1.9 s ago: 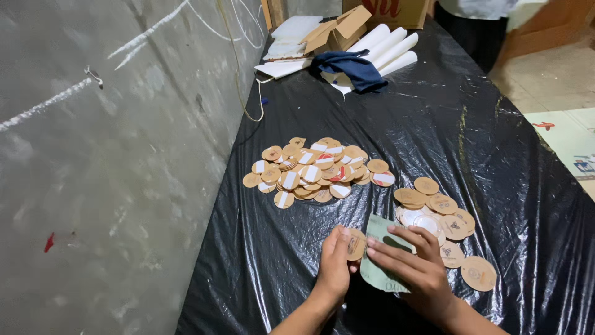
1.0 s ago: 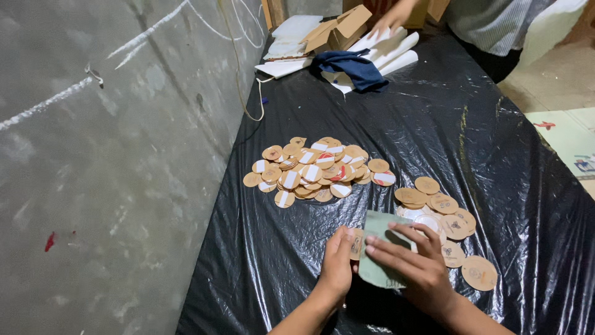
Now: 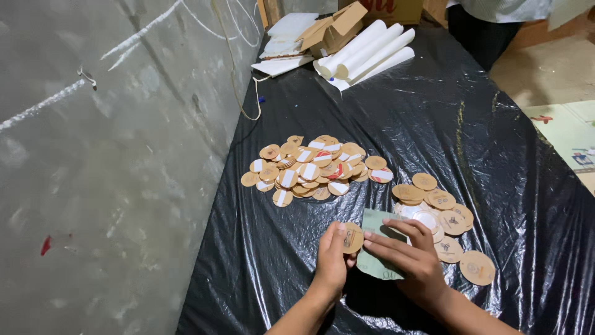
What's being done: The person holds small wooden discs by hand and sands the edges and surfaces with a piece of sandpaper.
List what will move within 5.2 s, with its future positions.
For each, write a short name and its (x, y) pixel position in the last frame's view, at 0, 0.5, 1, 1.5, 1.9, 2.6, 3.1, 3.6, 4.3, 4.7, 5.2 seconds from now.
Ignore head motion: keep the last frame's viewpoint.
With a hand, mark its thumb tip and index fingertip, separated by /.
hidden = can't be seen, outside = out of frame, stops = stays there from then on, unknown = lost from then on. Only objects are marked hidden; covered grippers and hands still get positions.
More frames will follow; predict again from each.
green sandpaper sheet: (381, 245) (375, 245) (377, 245) (377, 243) (406, 220) (379, 251) (407, 221) (381, 244) (445, 196) (470, 192) (475, 191)
small wooden disc: (351, 238) (351, 241) (348, 239) (350, 239) (355, 240) (353, 243) (368, 244) (368, 245) (368, 246) (376, 267) (403, 225)
left hand: (343, 226)/(352, 234) (345, 228)/(354, 237) (341, 227)/(350, 237) (345, 227)/(352, 239) (347, 227)/(356, 238) (351, 231)/(356, 243) (374, 240)/(362, 240) (375, 251)/(378, 248) (370, 246)/(360, 252) (376, 269)/(372, 247) (400, 217)/(400, 204)
right hand: (371, 270)/(366, 244) (375, 261)/(362, 245) (373, 262)/(363, 244) (374, 263)/(364, 243) (397, 235)/(400, 214) (378, 269)/(365, 254) (398, 233)/(398, 213) (378, 266)/(367, 243) (454, 220)/(441, 186) (477, 206)/(467, 187) (480, 197)/(475, 181)

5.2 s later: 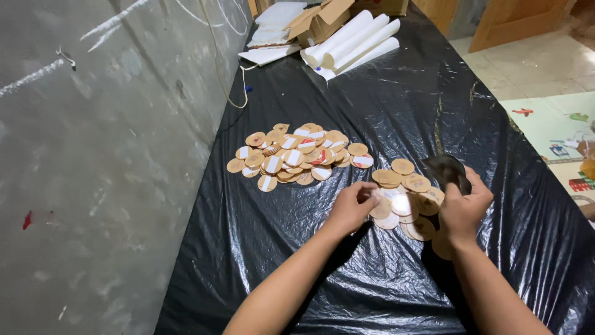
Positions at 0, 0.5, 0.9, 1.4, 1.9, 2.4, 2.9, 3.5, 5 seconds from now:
green sandpaper sheet: (446, 173) (436, 180) (430, 179) (400, 197) (361, 220) (362, 222) (357, 231) (360, 217) (360, 229)
small wooden disc: (267, 182) (266, 183) (275, 202) (350, 214) (337, 208) (335, 211) (332, 211) (333, 212) (333, 217)
left hand: (377, 199)/(378, 188) (274, 182)/(260, 168) (283, 206)/(267, 199) (344, 209)/(338, 217) (330, 204)/(339, 215) (329, 208)/(336, 219) (325, 208)/(332, 220) (326, 208)/(336, 217) (325, 210)/(333, 223)
right hand: (450, 179)/(446, 164) (434, 171)/(429, 163) (427, 175)/(423, 166) (402, 199)/(390, 184) (358, 235)/(350, 222) (354, 235)/(353, 220) (351, 246)/(344, 233) (366, 238)/(349, 220) (353, 247)/(346, 231)

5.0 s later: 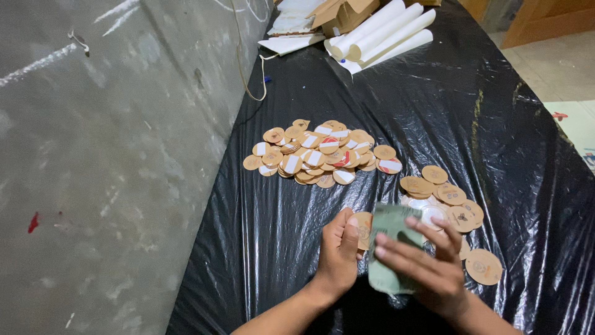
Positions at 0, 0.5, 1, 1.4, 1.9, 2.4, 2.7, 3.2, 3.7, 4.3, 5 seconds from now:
green sandpaper sheet: (394, 248) (397, 253) (398, 255) (405, 246) (402, 251) (426, 224) (404, 242) (400, 248) (398, 254) (400, 255) (408, 236)
small wooden disc: (363, 231) (364, 236) (366, 238) (371, 240) (369, 239) (374, 238) (371, 239) (368, 235) (368, 237) (367, 240) (376, 247)
left hand: (355, 223)/(360, 235) (361, 228)/(366, 241) (363, 233)/(365, 244) (366, 230)/(366, 246) (364, 230)/(366, 245) (363, 226)/(366, 241) (365, 227)/(365, 245) (362, 227)/(363, 241) (365, 227)/(365, 243) (369, 229)/(366, 246) (374, 235)/(371, 252)
right hand: (385, 267)/(379, 249) (385, 270)/(382, 257) (399, 278)/(383, 262) (409, 266)/(388, 249) (399, 268)/(386, 256) (419, 242)/(418, 217) (405, 259)/(390, 243) (392, 263)/(384, 249) (375, 271)/(383, 260) (390, 276)/(382, 260) (411, 260)/(395, 237)

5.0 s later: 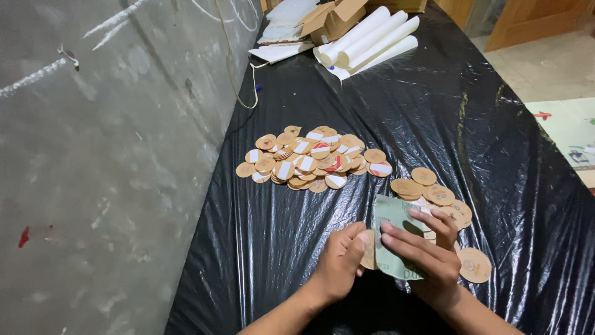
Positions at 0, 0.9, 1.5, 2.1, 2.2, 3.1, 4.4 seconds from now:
small wooden disc: (368, 249) (358, 241) (362, 249) (362, 248) (362, 248) (359, 243) (360, 237)
left hand: (365, 238)/(364, 255) (356, 225)/(350, 243) (363, 232)/(359, 253) (360, 231)/(357, 251) (361, 231)/(358, 251) (356, 229)/(359, 246) (358, 224)/(355, 241)
right hand: (402, 261)/(385, 239) (393, 263)/(376, 247) (401, 263)/(380, 245) (401, 266)/(381, 246) (400, 263)/(381, 245) (395, 260)/(377, 247) (391, 261)/(373, 246)

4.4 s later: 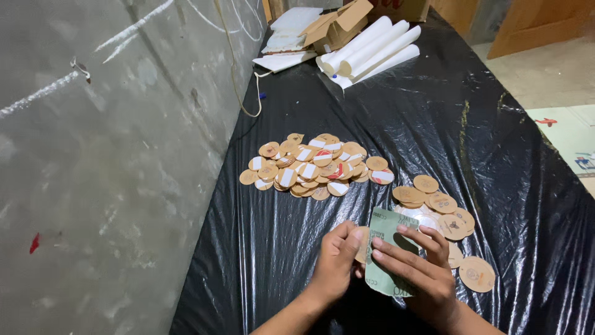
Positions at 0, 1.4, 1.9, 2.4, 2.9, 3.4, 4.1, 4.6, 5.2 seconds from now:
small wooden disc: (362, 245) (361, 243) (361, 250) (364, 254) (364, 256) (361, 253) (363, 262) (359, 247) (361, 251)

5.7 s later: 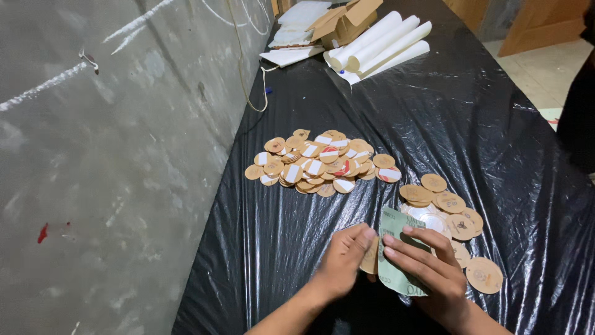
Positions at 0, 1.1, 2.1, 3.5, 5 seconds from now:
green sandpaper sheet: (402, 251) (401, 251) (389, 261) (399, 267) (402, 265)
small wooden disc: (370, 254) (362, 234) (362, 233) (362, 247) (365, 253)
left hand: (373, 232)/(369, 253) (374, 237)/(375, 234) (368, 231)/(379, 228) (372, 241)/(375, 249) (371, 240)/(360, 265)
right hand: (396, 270)/(387, 250) (400, 275)/(386, 251) (387, 283)/(372, 263) (394, 286)/(383, 269) (396, 281)/(385, 267)

